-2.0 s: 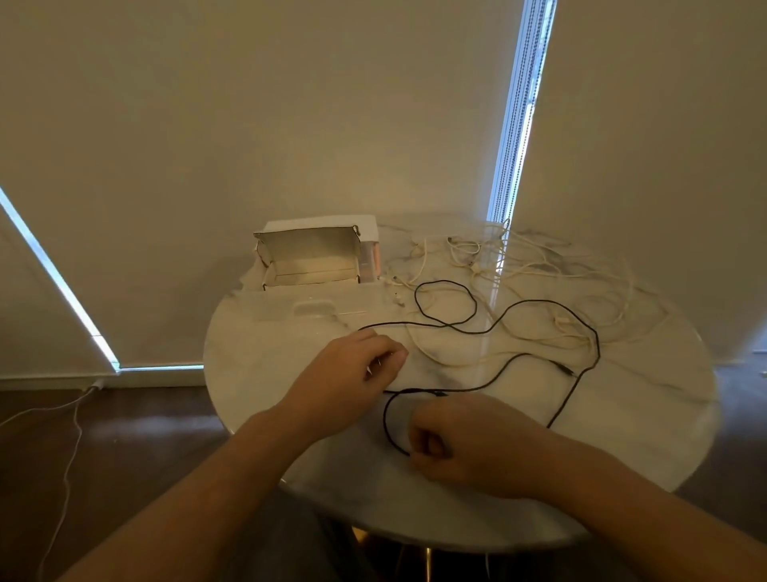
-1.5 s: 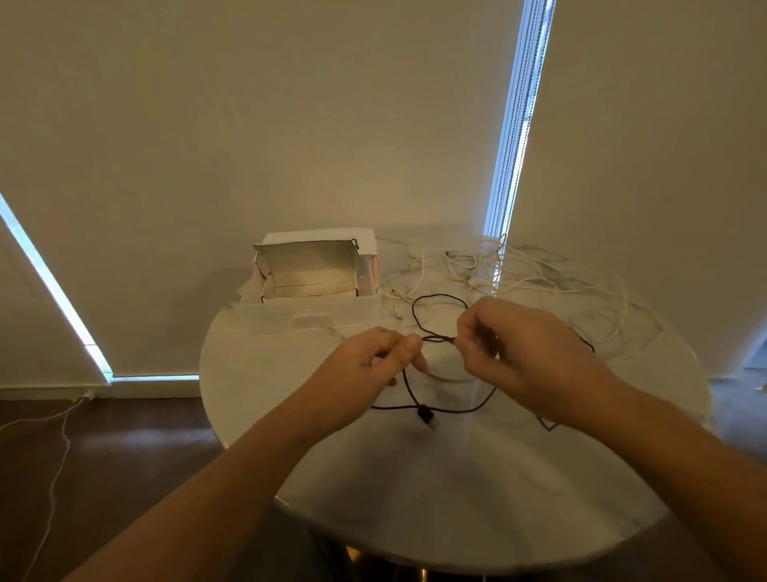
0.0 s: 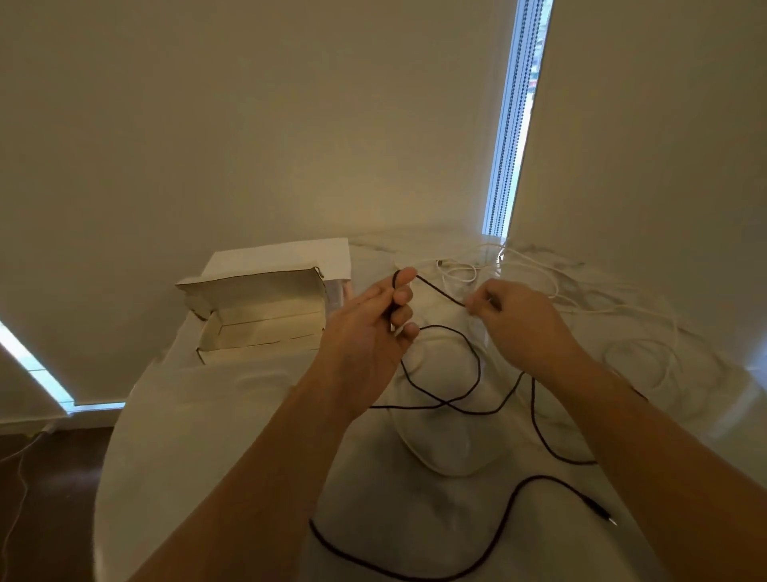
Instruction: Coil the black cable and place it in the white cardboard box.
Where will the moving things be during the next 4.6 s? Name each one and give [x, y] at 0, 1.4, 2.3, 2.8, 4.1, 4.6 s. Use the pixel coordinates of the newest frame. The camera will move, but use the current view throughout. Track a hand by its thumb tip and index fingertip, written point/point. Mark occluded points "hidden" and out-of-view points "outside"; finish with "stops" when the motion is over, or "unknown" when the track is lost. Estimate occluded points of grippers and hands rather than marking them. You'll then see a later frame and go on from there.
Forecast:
black cable: [449, 384] [443, 350] [423, 345] [433, 337] [435, 333] [399, 312]
left hand: [394, 289]/[417, 275] [421, 315]/[460, 308] [414, 318]/[440, 318] [408, 310]/[446, 301] [411, 320]/[452, 329] [371, 286]/[403, 269]
right hand: [470, 293]/[470, 308] [482, 294]/[474, 288] [431, 325]/[434, 325] [468, 302]/[455, 294] [478, 294]/[468, 290] [433, 337]/[408, 318]

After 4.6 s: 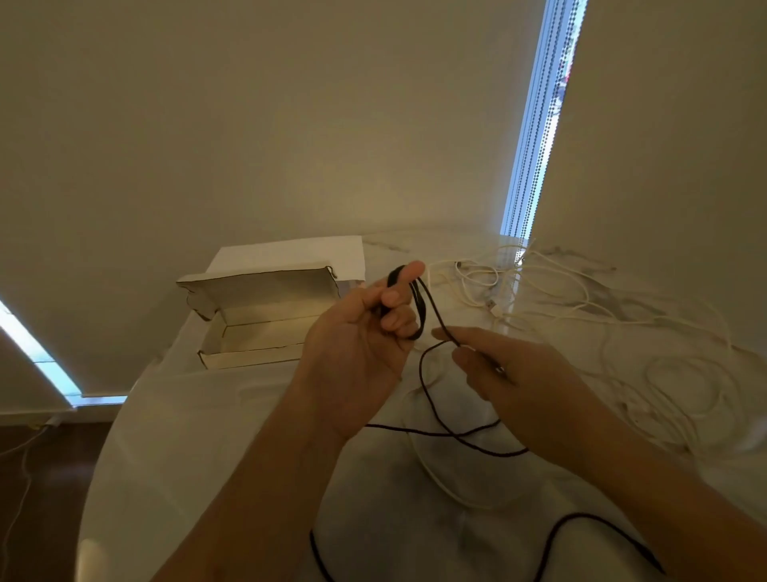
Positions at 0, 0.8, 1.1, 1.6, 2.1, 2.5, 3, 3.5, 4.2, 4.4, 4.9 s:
black cable: [418, 318] [411, 329] [454, 352] [438, 317] [379, 306] [419, 326] [451, 346] [407, 293] [398, 311] [426, 336] [443, 355]
left hand: [391, 289]/[427, 271] [407, 312]/[431, 317] [441, 338]/[480, 346] [409, 297]/[455, 285] [369, 280]/[386, 265] [416, 312]/[447, 312] [436, 336]/[478, 357] [374, 276]/[412, 259] [389, 297]/[421, 300] [420, 320]/[449, 329] [446, 310]/[464, 341]
right hand: [459, 349]/[432, 327] [446, 366]/[429, 363] [495, 306]/[487, 308] [482, 318]/[461, 329] [421, 394]/[401, 372] [441, 384]/[437, 396] [479, 331]/[505, 340] [463, 347]/[472, 363] [423, 389]/[428, 394] [454, 350]/[451, 353] [507, 314]/[502, 324]

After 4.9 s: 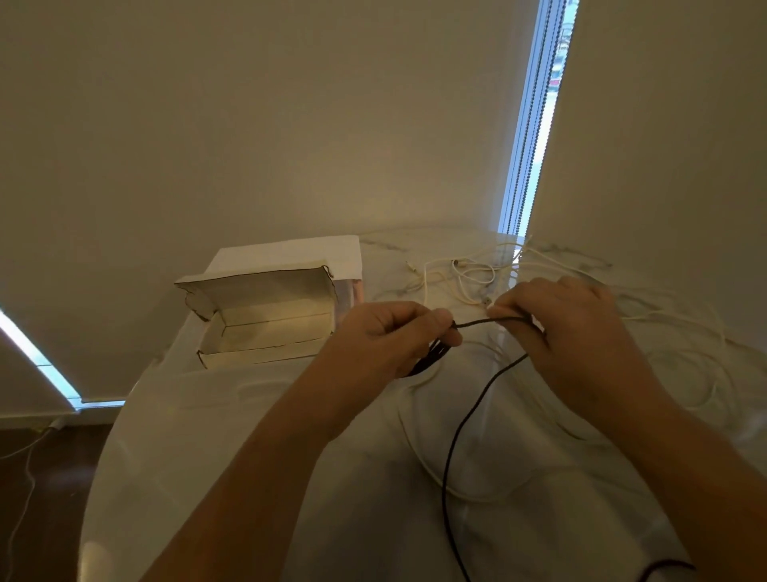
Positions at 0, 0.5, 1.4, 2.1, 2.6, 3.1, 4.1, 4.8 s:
black cable: [436, 350] [418, 310] [393, 294] [367, 292] [426, 334] [446, 343] [360, 295] [437, 343]
left hand: [439, 306]/[457, 337] [391, 269]/[421, 287] [382, 276]/[402, 261] [361, 280]/[385, 277] [420, 316]/[444, 338] [441, 313]/[476, 345] [352, 282]/[373, 274] [427, 322]/[462, 340]
right hand: [499, 309]/[495, 319] [472, 333]/[476, 341] [438, 361]/[425, 342] [390, 408]/[371, 399] [473, 314]/[461, 318] [487, 315]/[484, 317] [410, 395]/[390, 385] [496, 306]/[470, 287]

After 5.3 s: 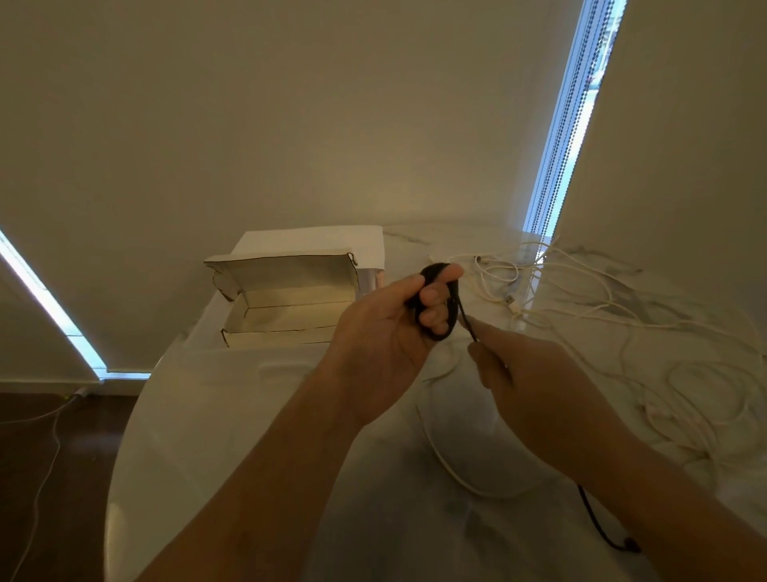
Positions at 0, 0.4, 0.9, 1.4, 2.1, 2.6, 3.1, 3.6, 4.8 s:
black cable: [436, 300] [388, 282] [450, 344] [463, 324] [463, 322] [493, 329] [473, 326] [447, 313] [466, 297]
left hand: [420, 279]/[461, 276] [384, 267]/[403, 255] [454, 323]/[476, 350] [465, 325]/[487, 331] [449, 301]/[460, 321] [475, 299]/[495, 325] [456, 299]/[467, 324] [431, 284]/[449, 306] [444, 286]/[461, 299]
right hand: [475, 348]/[457, 330] [430, 384]/[404, 356] [483, 326]/[480, 324] [529, 309]/[507, 302] [577, 289]/[563, 276] [521, 306]/[503, 301] [468, 335]/[455, 343] [532, 292]/[527, 294] [526, 315]/[518, 310]

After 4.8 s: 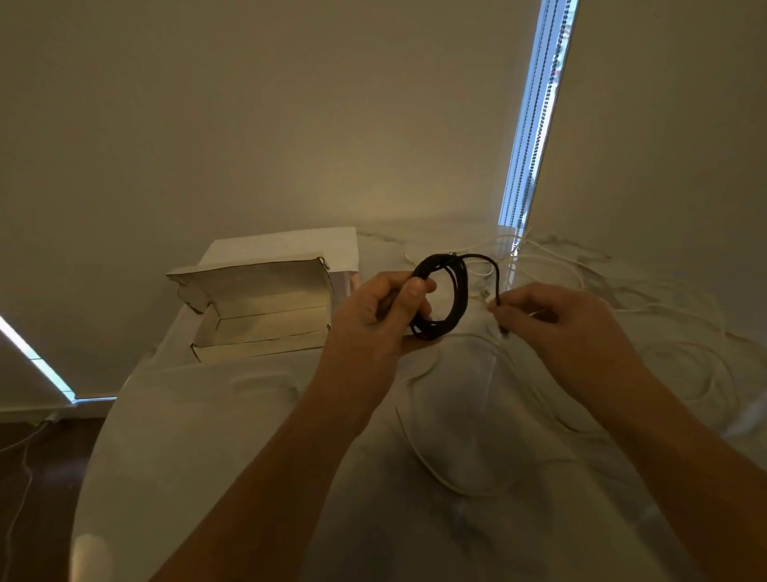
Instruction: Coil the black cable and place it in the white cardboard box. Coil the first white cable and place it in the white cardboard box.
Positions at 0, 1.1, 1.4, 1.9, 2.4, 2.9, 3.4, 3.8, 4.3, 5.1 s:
black cable: [437, 295] [438, 304] [402, 289] [416, 288] [442, 286] [438, 291] [342, 295] [227, 314] [236, 309] [250, 324]
left hand: [414, 285]/[433, 298] [418, 294]/[425, 293] [382, 279]/[393, 282] [394, 285]/[406, 285] [417, 292]/[436, 300] [420, 299]/[428, 295] [325, 297]/[310, 293] [212, 313]/[205, 326] [214, 300]/[207, 310] [215, 318]/[214, 319]
right hand: [498, 309]/[490, 305] [451, 337]/[449, 312] [450, 346]/[441, 343] [443, 358]/[439, 347] [458, 328]/[463, 319] [463, 327]/[466, 315] [358, 305]/[361, 315] [242, 312]/[252, 326] [248, 310]/[270, 323] [252, 324]/[272, 326]

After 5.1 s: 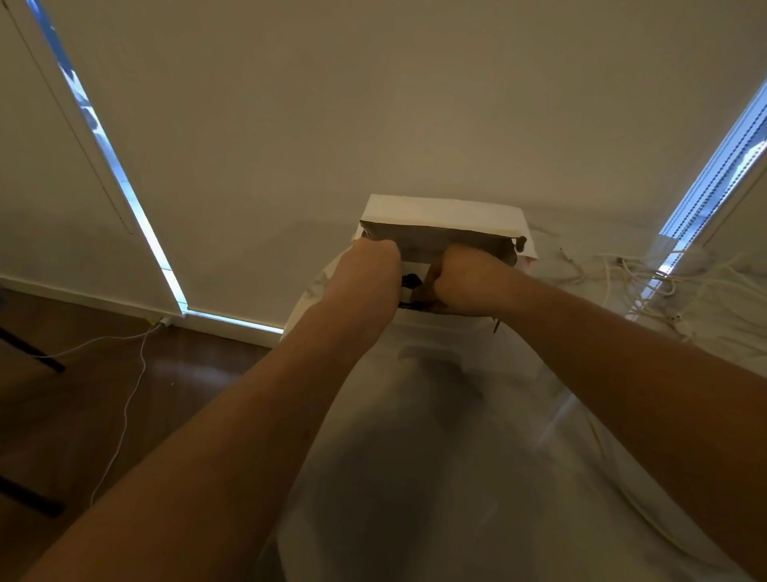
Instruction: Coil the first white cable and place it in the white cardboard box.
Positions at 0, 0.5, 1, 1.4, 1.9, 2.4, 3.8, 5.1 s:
black cable: [412, 289] [425, 294] [443, 300] stops
white cable: [653, 526] [653, 526] [653, 526] [653, 526] [641, 542] [650, 546] [702, 561] [703, 559]
left hand: [383, 275]/[379, 275] [541, 293]/[531, 298] [756, 364]/[735, 362] [656, 327]/[652, 327] [641, 312]/[629, 310] [639, 320]/[633, 316] [670, 334]/[685, 342] [692, 332]/[742, 312]
right hand: [417, 290]/[431, 296] [564, 289]/[575, 327] outside [678, 367]/[680, 386] [578, 376]/[566, 353] [614, 358]/[612, 354] [735, 344]/[734, 332] [727, 337]/[722, 349]

